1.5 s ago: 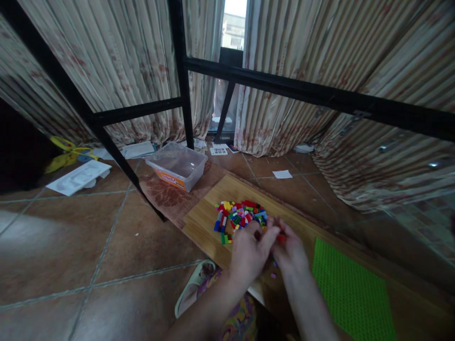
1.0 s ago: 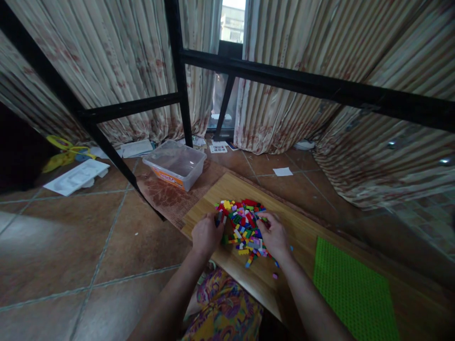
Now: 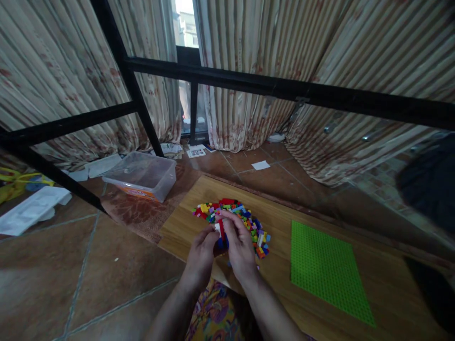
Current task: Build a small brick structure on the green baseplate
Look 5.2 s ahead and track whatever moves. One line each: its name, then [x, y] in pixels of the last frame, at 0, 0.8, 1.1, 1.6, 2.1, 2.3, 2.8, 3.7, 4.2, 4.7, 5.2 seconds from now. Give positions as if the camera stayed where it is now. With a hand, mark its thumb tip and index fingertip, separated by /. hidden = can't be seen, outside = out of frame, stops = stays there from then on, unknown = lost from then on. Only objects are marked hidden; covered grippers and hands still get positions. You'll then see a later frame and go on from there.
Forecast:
red, white and blue brick cluster: [221, 234] [232, 237] [224, 227] [212, 228] [212, 223] hidden hidden hidden hidden hidden hidden
red and pink brick piece: hidden hidden hidden hidden hidden hidden hidden hidden [225, 223] [233, 226] [235, 222]
left hand: [222, 229]/[227, 228] [226, 223]/[231, 225] [217, 218]/[221, 228] [208, 222]/[215, 230] [201, 218]/[209, 222] [195, 217]/[199, 224] [197, 220]/[198, 223] [201, 222]/[199, 216] [221, 218]/[226, 224] [231, 225]/[233, 234] [236, 224]/[239, 237]
right hand: [225, 221]/[219, 213] [248, 221]/[243, 218] [221, 223]/[220, 227] [213, 217]/[209, 227] [206, 213]/[202, 221] [200, 215]/[201, 217] [204, 221]/[204, 218] [229, 216]/[225, 215] [226, 219]/[221, 215] [238, 219]/[232, 230] [241, 215]/[236, 227]

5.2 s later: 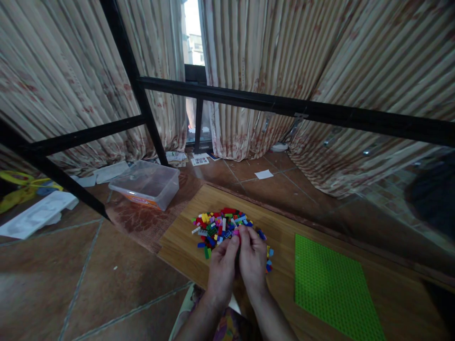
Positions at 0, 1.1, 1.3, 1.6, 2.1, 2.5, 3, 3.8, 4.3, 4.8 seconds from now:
red and pink brick piece: [237, 234] [228, 250] hidden hidden hidden hidden hidden hidden hidden hidden
wide yellow brick: hidden hidden hidden hidden hidden hidden [204, 220] [228, 237] [231, 239] [225, 244]
left hand: [237, 237]/[240, 251] [225, 238]/[230, 252] [215, 231]/[217, 244] [217, 225]/[223, 228] [226, 228]/[234, 230] [223, 229]/[231, 227] [185, 239]/[191, 233] [225, 227]/[233, 238] [244, 241]/[240, 235] [229, 239]/[226, 242]
right hand: [242, 227]/[237, 239] [231, 239]/[226, 250] [235, 225]/[233, 234] [234, 222]/[233, 225] [237, 228]/[233, 229] [228, 216]/[222, 212] [206, 222]/[199, 220] [230, 245]/[227, 228] [244, 234]/[237, 233] [246, 231]/[241, 232]

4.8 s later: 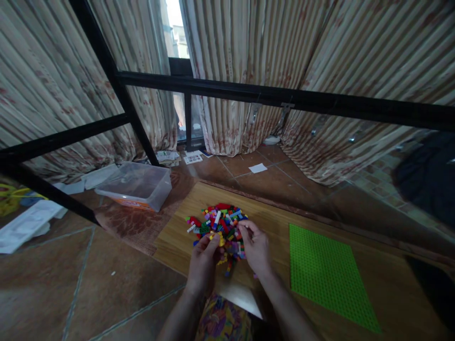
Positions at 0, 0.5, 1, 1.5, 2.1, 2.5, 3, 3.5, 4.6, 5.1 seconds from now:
wide yellow brick: [220, 241] [219, 243] [229, 247] [239, 263] [260, 290] [250, 278] [240, 274] [236, 271] stops
small lilac brick piece: hidden hidden hidden hidden hidden hidden hidden [234, 247] [240, 253] [237, 236]
left hand: [223, 236]/[221, 239] [221, 238]/[220, 244] [228, 238]/[233, 243] [238, 263]/[242, 271] [223, 275]/[220, 273] [216, 271]/[212, 257] [211, 265]/[213, 246] [231, 253]/[232, 252] [240, 249]/[237, 255] [236, 239]/[240, 246]
right hand: [240, 226]/[236, 227] [233, 238]/[227, 229] [235, 250]/[231, 236] [236, 272]/[229, 255] [263, 285]/[255, 279] [238, 275]/[235, 273] [245, 279]/[242, 264] [241, 285]/[234, 285] [238, 258]/[236, 237] [242, 237]/[235, 244]

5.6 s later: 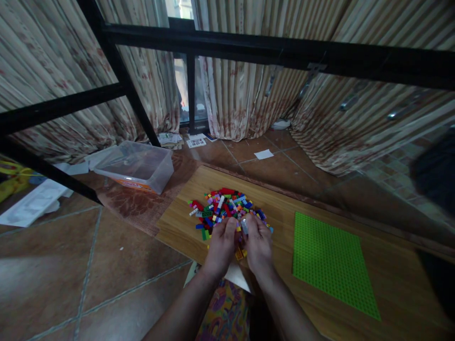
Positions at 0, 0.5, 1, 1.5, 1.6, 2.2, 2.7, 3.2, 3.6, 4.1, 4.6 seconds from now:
long white brick: [221, 202] [221, 202] [220, 205] [217, 206] [221, 209] [227, 218] [232, 218] [238, 207] [234, 201] stops
left hand: [237, 217]/[238, 231] [233, 216]/[229, 216] [211, 218]/[212, 216] [212, 212]/[211, 202] [213, 209]/[215, 201] [223, 206]/[225, 216] [221, 204]/[227, 215] [228, 207]/[228, 203] [220, 209]/[223, 202] [214, 212]/[219, 201] [233, 231]/[233, 233]
right hand: [249, 215]/[242, 226] [235, 203]/[236, 211] [225, 204]/[217, 205] [221, 207]/[217, 207] [225, 208]/[221, 208] [229, 220]/[220, 216] [238, 213]/[230, 221] [239, 210]/[233, 205] [241, 211]/[237, 208] [251, 220]/[248, 214] [242, 229]/[234, 216]

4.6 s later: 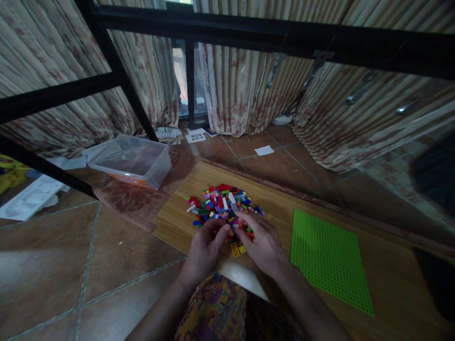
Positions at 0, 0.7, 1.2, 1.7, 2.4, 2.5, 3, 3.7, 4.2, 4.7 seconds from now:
small orange brick: hidden [242, 267] [236, 217] hidden hidden hidden hidden hidden hidden hidden
blue brick: hidden hidden hidden hidden [258, 241] [257, 239] [253, 238] [237, 225] [213, 219] [196, 238]
small orange and yellow brick piece: hidden hidden hidden hidden [263, 238] [263, 237] [260, 238] [245, 223] [227, 209] hidden
left hand: [230, 228]/[231, 230] [235, 257]/[234, 280] [231, 216]/[232, 220] [222, 213]/[224, 210] [245, 233]/[245, 227] [256, 242]/[255, 234] [260, 247]/[258, 241] [244, 229]/[241, 231] [209, 223]/[214, 216] [190, 243]/[197, 237]
right hand: [239, 226]/[231, 213] [242, 273]/[236, 266] [236, 219]/[232, 215] [272, 224]/[268, 220] [264, 243]/[263, 233] [263, 244]/[262, 232] [259, 242]/[257, 235] [243, 228]/[242, 223] [229, 210]/[224, 209] [267, 234]/[265, 233]

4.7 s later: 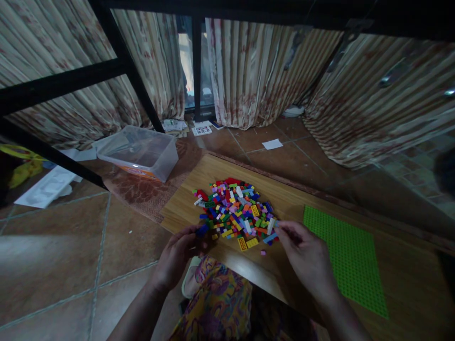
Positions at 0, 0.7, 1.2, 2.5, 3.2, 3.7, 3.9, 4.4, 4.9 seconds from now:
left hand: [197, 235]/[203, 229] [216, 239]/[218, 230] [220, 243]/[221, 236] [241, 202]/[245, 215] [234, 189]/[231, 196] [236, 192]/[227, 196] [230, 196]/[224, 201] [225, 226]/[221, 226] [228, 231]/[225, 227]
right hand: [276, 229]/[274, 228] [259, 240]/[255, 238] [248, 230]/[247, 222] [246, 207]/[240, 209] [243, 198]/[239, 198] [253, 225]/[250, 224] [249, 233]/[248, 229] [251, 231]/[246, 225] [257, 229]/[253, 222]

